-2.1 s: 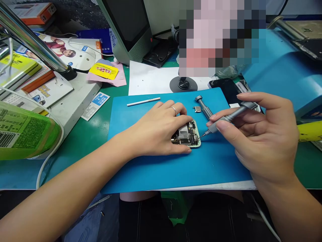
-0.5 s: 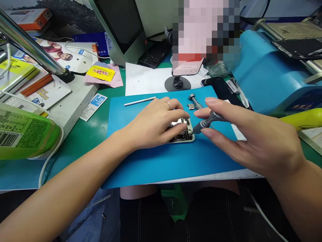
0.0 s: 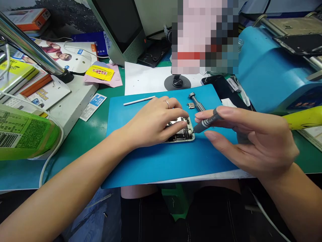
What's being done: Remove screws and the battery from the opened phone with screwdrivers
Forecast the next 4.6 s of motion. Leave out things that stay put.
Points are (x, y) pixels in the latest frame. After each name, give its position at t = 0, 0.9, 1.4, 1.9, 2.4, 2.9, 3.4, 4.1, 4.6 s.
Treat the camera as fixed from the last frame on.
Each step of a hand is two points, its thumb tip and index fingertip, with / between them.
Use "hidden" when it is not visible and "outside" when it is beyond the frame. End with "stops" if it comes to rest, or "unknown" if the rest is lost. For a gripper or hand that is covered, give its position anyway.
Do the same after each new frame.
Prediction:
opened phone: (174, 130) (174, 129) (174, 129) (174, 129) (174, 130) (171, 128) (175, 130) (182, 131) (189, 129)
thick gray precision screwdriver: (207, 122) (206, 121) (206, 120) (205, 120) (206, 121) (284, 129) (317, 135) outside outside
left hand: (187, 123)/(188, 120) (183, 120)/(187, 121) (181, 121)/(187, 121) (180, 121)/(188, 121) (181, 121)/(188, 121) (176, 144)/(166, 113) (168, 142)/(168, 120) (176, 143)/(175, 121) (182, 142)/(181, 120)
right hand: (206, 134)/(220, 110) (203, 134)/(220, 108) (202, 135)/(218, 110) (201, 135)/(221, 109) (201, 135)/(221, 109) (274, 128)/(305, 104) (316, 131)/(320, 111) (321, 132)/outside (311, 133)/outside

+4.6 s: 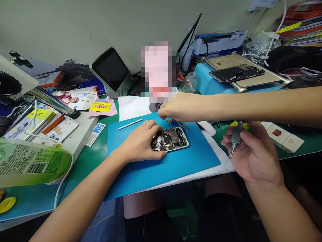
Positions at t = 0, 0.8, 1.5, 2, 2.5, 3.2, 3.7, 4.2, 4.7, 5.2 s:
thick gray precision screwdriver: (236, 136) (234, 136) (234, 137) (234, 138) hidden hidden (198, 122) stops
small silver SIM card reader: (170, 122) (170, 122) (170, 122) hidden hidden hidden hidden (184, 143) (181, 145) (179, 148)
left hand: (164, 152)/(163, 134) (165, 153)/(162, 134) (158, 132)/(161, 136) (164, 135)/(161, 135) (176, 164)/(168, 135) (165, 143)/(169, 138) (160, 137)/(169, 133) (163, 140)/(170, 136) (163, 138)/(169, 135) (165, 139)/(169, 139)
right hand: (236, 131)/(245, 123) (231, 132)/(239, 116) (230, 133)/(243, 115) (232, 133)/(238, 117) unknown

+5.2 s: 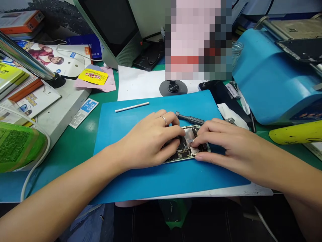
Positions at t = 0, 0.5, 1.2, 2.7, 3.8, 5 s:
opened phone: (182, 145) (186, 143) (181, 145) (173, 140) stops
small silver SIM card reader: (194, 151) (194, 151) (195, 151) (188, 147) (187, 148) (186, 149)
left hand: (180, 138)/(184, 138) (182, 146)/(186, 146) (169, 154)/(175, 134) (162, 147)/(177, 126) stops
right hand: (196, 154)/(193, 150) (211, 144)/(204, 142) (199, 150)/(196, 150) (192, 146)/(186, 145) (193, 147)/(184, 146) (194, 147)/(184, 148)

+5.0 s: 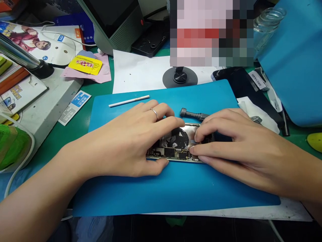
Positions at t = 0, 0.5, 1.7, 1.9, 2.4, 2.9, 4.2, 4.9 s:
right hand: (206, 154)/(192, 154) (206, 153)/(192, 154) (207, 152)/(192, 154) (207, 152)/(192, 154) (207, 152)/(191, 151) (204, 151)/(194, 150) (205, 161)/(198, 150) (205, 162)/(195, 151)

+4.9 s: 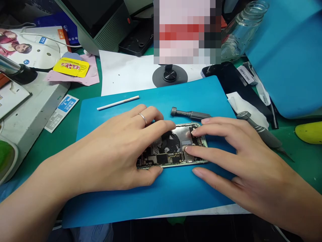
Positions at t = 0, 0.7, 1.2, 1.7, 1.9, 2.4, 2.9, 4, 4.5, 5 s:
left hand: (156, 157)/(174, 130) (157, 159)/(172, 130) (158, 159)/(170, 131) (158, 159)/(169, 132) (158, 159)/(169, 133) (158, 159)/(169, 131) (158, 159)/(168, 132) (159, 159)/(168, 131) (166, 173)/(178, 147) (168, 182)/(179, 163)
right hand: (197, 160)/(187, 149) (199, 161)/(188, 148) (195, 170)/(182, 152) (195, 171)/(182, 150) (194, 171)/(182, 150) (194, 169)/(183, 150) (193, 172)/(182, 150) (195, 173)/(183, 153) (202, 160)/(191, 146) (202, 161)/(193, 150)

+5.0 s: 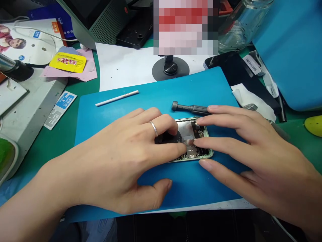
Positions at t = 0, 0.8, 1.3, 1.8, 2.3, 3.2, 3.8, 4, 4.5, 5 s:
opened phone: (177, 140) (177, 140) (178, 140) (178, 141) (178, 141) (178, 141) (174, 141) (174, 141) (172, 143) (172, 146)
small silver SIM card reader: (192, 152) (191, 152) (191, 152) (191, 152) (192, 152) (191, 152) (191, 152) (191, 152) (187, 159) (187, 159)
left hand: (170, 178)/(182, 159) (169, 176)/(180, 159) (168, 174)/(176, 162) (167, 171)/(178, 159) (169, 174)/(178, 160) (172, 173)/(175, 162) (173, 163)/(171, 124) (172, 156)/(168, 128) (166, 153)/(169, 132) (165, 156)/(168, 135)
right hand: (205, 156)/(196, 145) (202, 156)/(193, 144) (203, 156)/(193, 144) (202, 157)/(193, 145) (202, 158)/(194, 145) (202, 158)/(192, 145) (201, 159)/(190, 145) (198, 165)/(186, 144) (197, 163)/(187, 139) (196, 170)/(184, 152)

